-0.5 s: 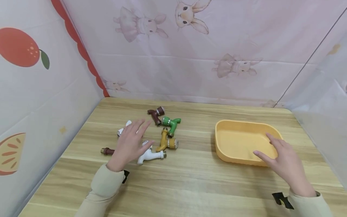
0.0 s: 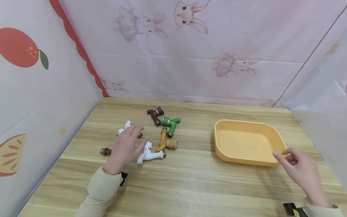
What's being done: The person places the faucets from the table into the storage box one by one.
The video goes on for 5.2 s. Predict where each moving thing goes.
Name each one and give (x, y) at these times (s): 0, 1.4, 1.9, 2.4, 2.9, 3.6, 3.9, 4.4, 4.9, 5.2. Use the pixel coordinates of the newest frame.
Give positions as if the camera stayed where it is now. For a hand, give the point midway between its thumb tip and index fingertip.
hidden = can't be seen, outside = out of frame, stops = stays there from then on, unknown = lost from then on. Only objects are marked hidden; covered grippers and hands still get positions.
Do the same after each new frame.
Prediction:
long brown faucet: (108, 151) (108, 151) (108, 151) (108, 151) (108, 151) (125, 144) (125, 144) (126, 139) (132, 138) (135, 135)
left hand: (143, 134) (119, 132) (114, 131) (114, 135) (113, 149) (108, 154) (109, 154) (111, 148) (119, 142) (123, 141)

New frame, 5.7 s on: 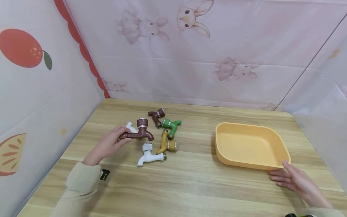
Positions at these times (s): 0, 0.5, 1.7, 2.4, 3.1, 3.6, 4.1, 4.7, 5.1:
long brown faucet: (142, 133) (147, 128) (163, 121) (175, 118) (192, 116) (202, 115) (212, 116) (223, 119) (233, 121)
left hand: (129, 137) (135, 132) (152, 123) (162, 121) (179, 118) (189, 117) (199, 118) (211, 120) (220, 122)

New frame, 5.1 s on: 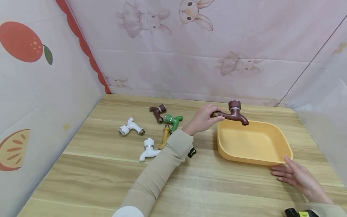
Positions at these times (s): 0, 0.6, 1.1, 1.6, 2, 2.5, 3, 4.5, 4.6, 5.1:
long brown faucet: (234, 116) (247, 117) (256, 120) (259, 124) (264, 127) (264, 132) (264, 137) (260, 147) stops
left hand: (221, 116) (235, 117) (244, 119) (248, 123) (253, 125) (255, 130) (257, 134) (254, 142) stops

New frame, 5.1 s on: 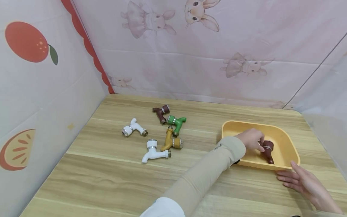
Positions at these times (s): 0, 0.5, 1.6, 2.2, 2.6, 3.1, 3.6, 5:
left hand: (260, 148) (255, 149) (258, 152) (258, 148) (257, 145) (255, 143) (248, 145) (213, 146)

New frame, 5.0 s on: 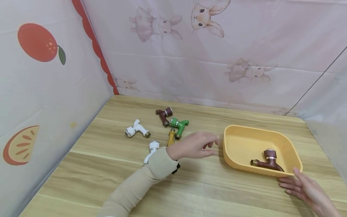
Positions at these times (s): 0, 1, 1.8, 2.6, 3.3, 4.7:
left hand: (215, 149) (194, 148) (173, 145) (161, 140) (159, 138) (157, 146)

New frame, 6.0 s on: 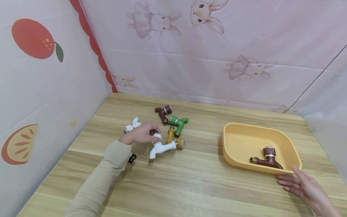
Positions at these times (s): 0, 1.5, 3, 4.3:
long white faucet: (160, 148) (177, 135) (196, 127) (220, 123)
left hand: (158, 138) (174, 124) (193, 116) (214, 115)

